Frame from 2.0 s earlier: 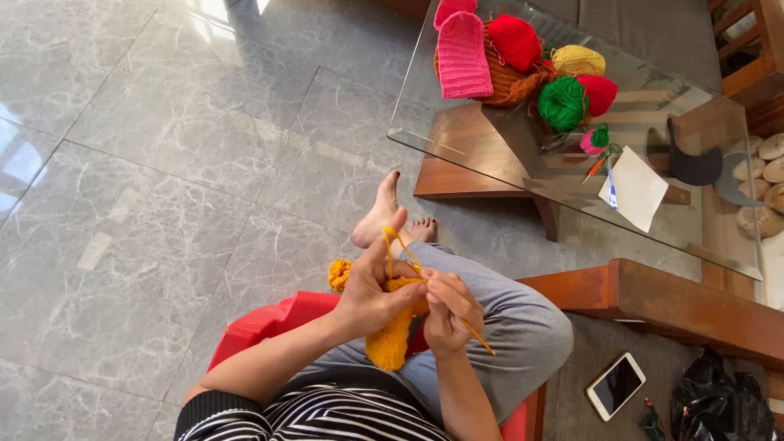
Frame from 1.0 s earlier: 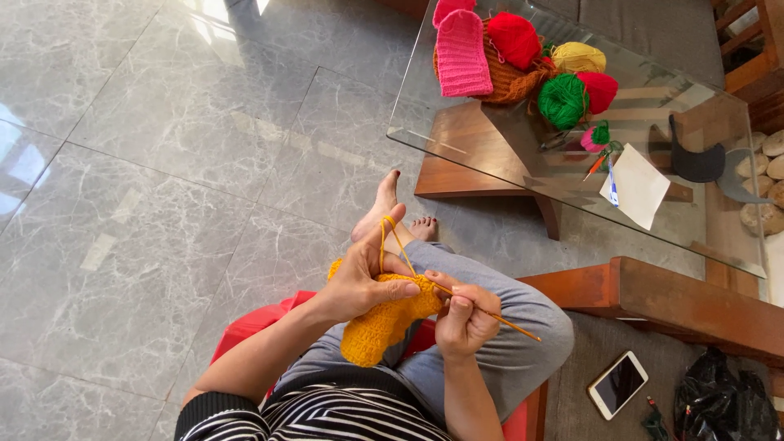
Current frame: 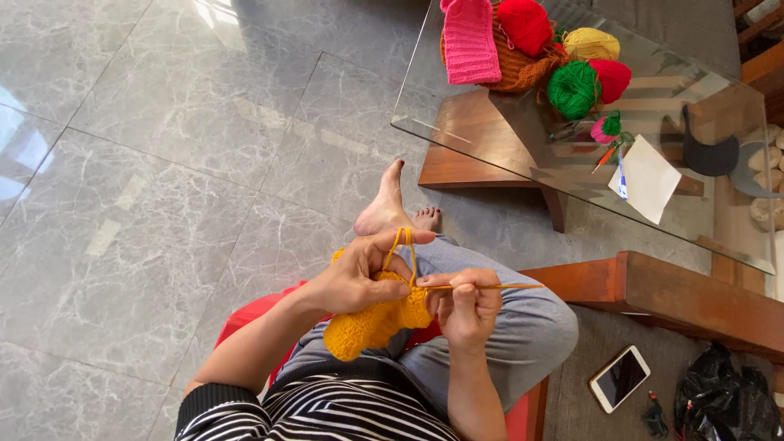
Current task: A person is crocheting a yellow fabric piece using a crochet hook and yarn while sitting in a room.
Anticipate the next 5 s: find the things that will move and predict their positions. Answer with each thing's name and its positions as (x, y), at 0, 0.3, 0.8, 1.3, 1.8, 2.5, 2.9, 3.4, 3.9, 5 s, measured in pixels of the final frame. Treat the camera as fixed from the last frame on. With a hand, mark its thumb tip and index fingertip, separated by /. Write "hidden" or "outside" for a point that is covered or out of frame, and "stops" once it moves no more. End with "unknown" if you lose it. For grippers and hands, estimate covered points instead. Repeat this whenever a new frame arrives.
yellow crocheted piece: (375, 321) (394, 314) (394, 317) (396, 311) (394, 307) (394, 317) (386, 316) (388, 314) (375, 320) (394, 317)
orange crochet hook: (480, 287) (472, 295) (458, 292) (472, 279) (475, 277) (442, 297) (470, 298) (477, 316) (471, 329) (467, 330)
left hand: (406, 289)/(428, 229) (424, 287)/(421, 209) (424, 282)/(404, 202) (428, 280)/(405, 194) (412, 263)/(401, 194) (420, 277)/(392, 204) (421, 286)/(412, 206) (423, 285)/(406, 199) (413, 276)/(426, 217) (426, 282)/(400, 200)
right hand: (469, 286)/(457, 285) (450, 279)/(446, 276) (439, 274)/(440, 269) (458, 267)/(451, 264) (461, 268)/(453, 262) (422, 269)/(424, 265) (449, 284)/(442, 274) (456, 297)/(453, 285) (452, 311)/(449, 301) (449, 309)/(452, 299)

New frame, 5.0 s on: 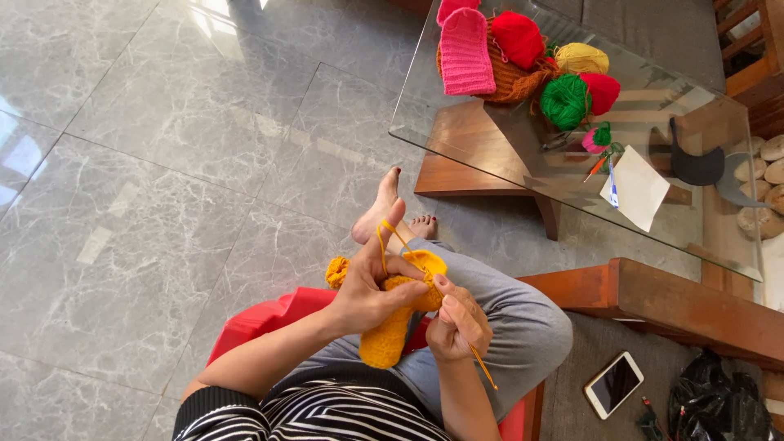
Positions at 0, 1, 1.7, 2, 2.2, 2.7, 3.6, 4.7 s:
yellow crocheted piece: (392, 321) (390, 321) (382, 322) (379, 320) (373, 318) (368, 323) (392, 323) (387, 323)
orange crochet hook: (464, 333) (477, 304) (479, 302) (478, 318) (467, 328) (472, 307) (471, 308) (473, 285)
left hand: (423, 286)/(398, 206) (416, 276)/(411, 221) (409, 276)/(415, 232) (406, 274)/(413, 235) (404, 274)/(412, 236) (406, 279)/(417, 250) (420, 281)/(407, 216) (412, 276)/(412, 235)
right hand: (446, 313)/(449, 303) (464, 293)/(456, 285) (464, 296)/(458, 287) (454, 303)/(448, 294) (441, 309)/(436, 303) (452, 301)/(442, 294) (448, 290)/(443, 281) (478, 285)/(464, 282)

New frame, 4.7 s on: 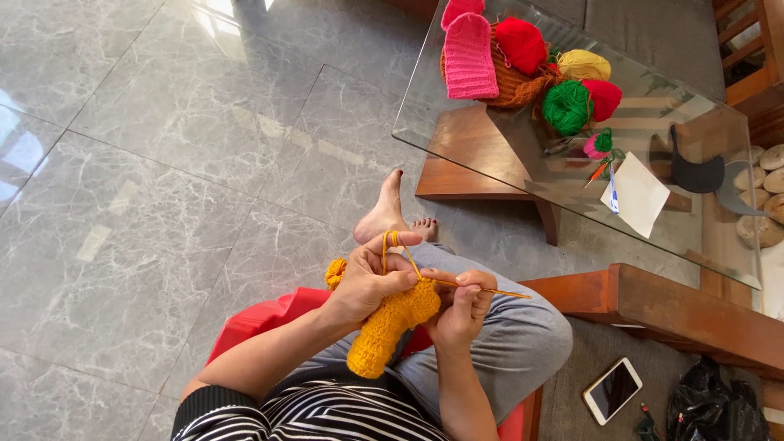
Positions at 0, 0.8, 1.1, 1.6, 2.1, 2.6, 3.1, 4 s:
orange crochet hook: (475, 288) (470, 322) (447, 308) (482, 304) (484, 316) (480, 333) (489, 326) (484, 295)
left hand: (415, 278)/(416, 237) (431, 293)/(413, 219) (425, 293)/(408, 218) (425, 302)/(412, 215) (425, 294)/(413, 214) (417, 287)/(426, 231) (422, 311)/(437, 245) (431, 311)/(439, 243)
right hand: (480, 288)/(466, 285) (452, 302)/(448, 294) (434, 286)/(431, 277) (472, 299)/(461, 291) (473, 309)/(466, 298) (463, 319)/(460, 309) (472, 319)/(466, 310) (472, 287)/(461, 288)

